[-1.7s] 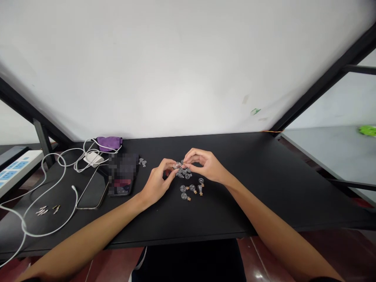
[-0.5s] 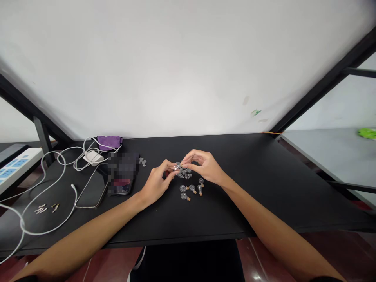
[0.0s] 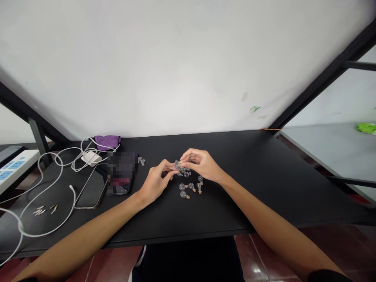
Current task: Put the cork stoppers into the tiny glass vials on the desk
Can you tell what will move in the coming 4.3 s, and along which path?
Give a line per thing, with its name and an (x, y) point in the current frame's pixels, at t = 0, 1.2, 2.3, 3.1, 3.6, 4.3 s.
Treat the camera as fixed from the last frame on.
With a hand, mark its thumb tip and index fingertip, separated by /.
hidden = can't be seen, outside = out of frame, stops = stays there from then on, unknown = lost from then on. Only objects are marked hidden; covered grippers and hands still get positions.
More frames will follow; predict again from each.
tiny glass vial: (176, 169) (195, 186) stops
small cork stopper: (180, 165) (196, 181) stops
small cork stopper: hidden hidden (206, 162) (182, 168) stops
left hand: (178, 171)/(174, 170) (179, 178)/(182, 175) (177, 172)/(178, 172) (178, 171)/(177, 168) stops
right hand: (181, 165)/(182, 161) (193, 173)/(190, 172) (205, 162)/(211, 164) (183, 171)/(182, 167) stops

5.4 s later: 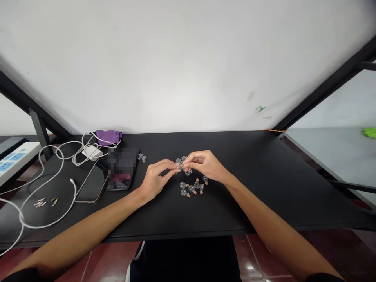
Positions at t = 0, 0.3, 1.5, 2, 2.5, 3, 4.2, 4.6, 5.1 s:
tiny glass vial: (180, 167) (180, 169) (193, 182) stops
tiny glass vial: hidden hidden (188, 172) (184, 171) (180, 170) (179, 169) (177, 166) stops
small cork stopper: (183, 164) (183, 168) (196, 179) stops
small cork stopper: hidden hidden hidden hidden hidden (206, 164) (184, 163) stops
left hand: (179, 172)/(180, 170) (182, 174)/(181, 167) (180, 175)/(189, 172) (183, 178)/(188, 171) (180, 173)/(184, 170) (179, 171)/(183, 169) (178, 167)/(178, 165) (179, 167)/(180, 164) (178, 166)/(180, 161)
right hand: (184, 165)/(185, 165) (184, 170)/(182, 166) (191, 173)/(191, 172) (188, 173)/(189, 173) (202, 156)/(205, 160) (206, 165)/(214, 165) (186, 168)/(186, 163) stops

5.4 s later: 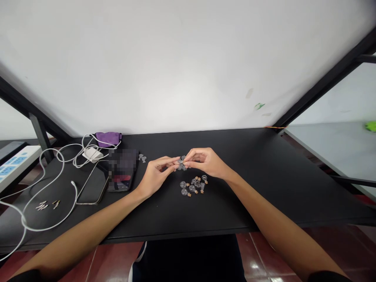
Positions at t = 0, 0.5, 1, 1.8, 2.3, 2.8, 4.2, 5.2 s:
tiny glass vial: (178, 164) (178, 164) (179, 165) (180, 166) (179, 166) (180, 166) (188, 182) (188, 182)
tiny glass vial: hidden hidden hidden hidden hidden hidden (190, 164) (205, 167)
small cork stopper: (183, 162) (183, 163) (183, 162) (182, 164) (182, 164) (183, 165) (190, 178) (190, 178)
left hand: (177, 166)/(180, 158) (178, 166)/(181, 159) (179, 167)/(180, 162) (180, 168)/(179, 167) (180, 169)/(179, 168) (180, 169)/(179, 166) (177, 169)/(183, 167) (182, 174)/(183, 170)
right hand: (185, 167)/(185, 163) (185, 166)/(185, 162) (184, 164)/(184, 162) (184, 162)/(184, 164) (183, 165)/(184, 164) (184, 166)/(184, 164) (191, 167)/(191, 166) (194, 158)/(194, 159)

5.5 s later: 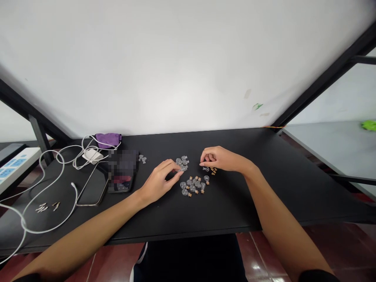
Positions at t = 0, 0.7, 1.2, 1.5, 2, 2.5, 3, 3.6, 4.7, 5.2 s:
tiny glass vial: (206, 168) (192, 163) stops
small cork stopper: hidden hidden (211, 164) (211, 163) (212, 162) (190, 164) (185, 167) stops
right hand: (199, 165)/(203, 164) (192, 162)/(193, 164) (210, 160)/(213, 162) (212, 164)/(213, 163) (210, 164)/(214, 164) (191, 166)/(192, 164) (188, 170)/(187, 168) (186, 169)/(185, 167) (184, 169)/(184, 170) (187, 165)/(188, 167)

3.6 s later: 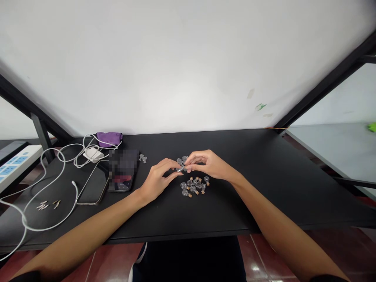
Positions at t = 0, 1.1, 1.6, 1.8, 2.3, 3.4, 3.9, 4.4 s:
tiny glass vial: (181, 170) (181, 172) (182, 173) (183, 175) (182, 178) stops
small cork stopper: (185, 168) (184, 170) (187, 170) (188, 174) (187, 178) stops
left hand: (182, 175)/(182, 169) (183, 177)/(181, 177) (184, 179)/(183, 176) (186, 181)/(186, 176) (186, 182)/(187, 176) (183, 173)/(183, 164) (179, 168)/(179, 167) (177, 166)/(178, 165)
right hand: (187, 169)/(186, 167) (185, 169)/(185, 171) (188, 165)/(189, 168) (195, 155)/(197, 159) (197, 152)/(200, 156) (189, 165)/(185, 164) (190, 159)/(185, 159) (211, 163)/(213, 164)

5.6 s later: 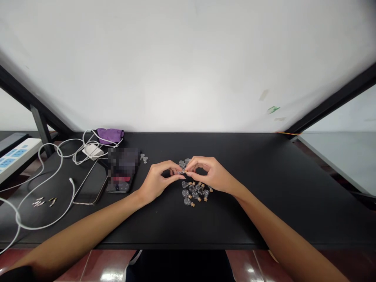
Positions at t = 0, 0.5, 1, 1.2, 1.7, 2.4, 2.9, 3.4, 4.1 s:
tiny glass vial: (181, 173) (181, 174) (182, 175) (181, 174) (184, 176) (198, 179) stops
small cork stopper: (185, 172) (185, 171) (185, 173) (184, 172) (187, 175) (202, 178) stops
left hand: (185, 178)/(182, 173) (185, 180)/(181, 172) (184, 178)/(181, 176) (184, 178)/(180, 177) (186, 181)/(182, 177) (181, 175)/(186, 173) (184, 179)/(189, 176) (183, 179)/(187, 178) (178, 172)/(185, 169)
right hand: (188, 174)/(186, 173) (187, 174)/(184, 171) (186, 172)/(185, 173) (185, 172)/(184, 173) (186, 175)/(185, 174) (202, 179)/(203, 180) (202, 171)/(203, 173) (201, 179)/(203, 183) (213, 169)/(220, 170)

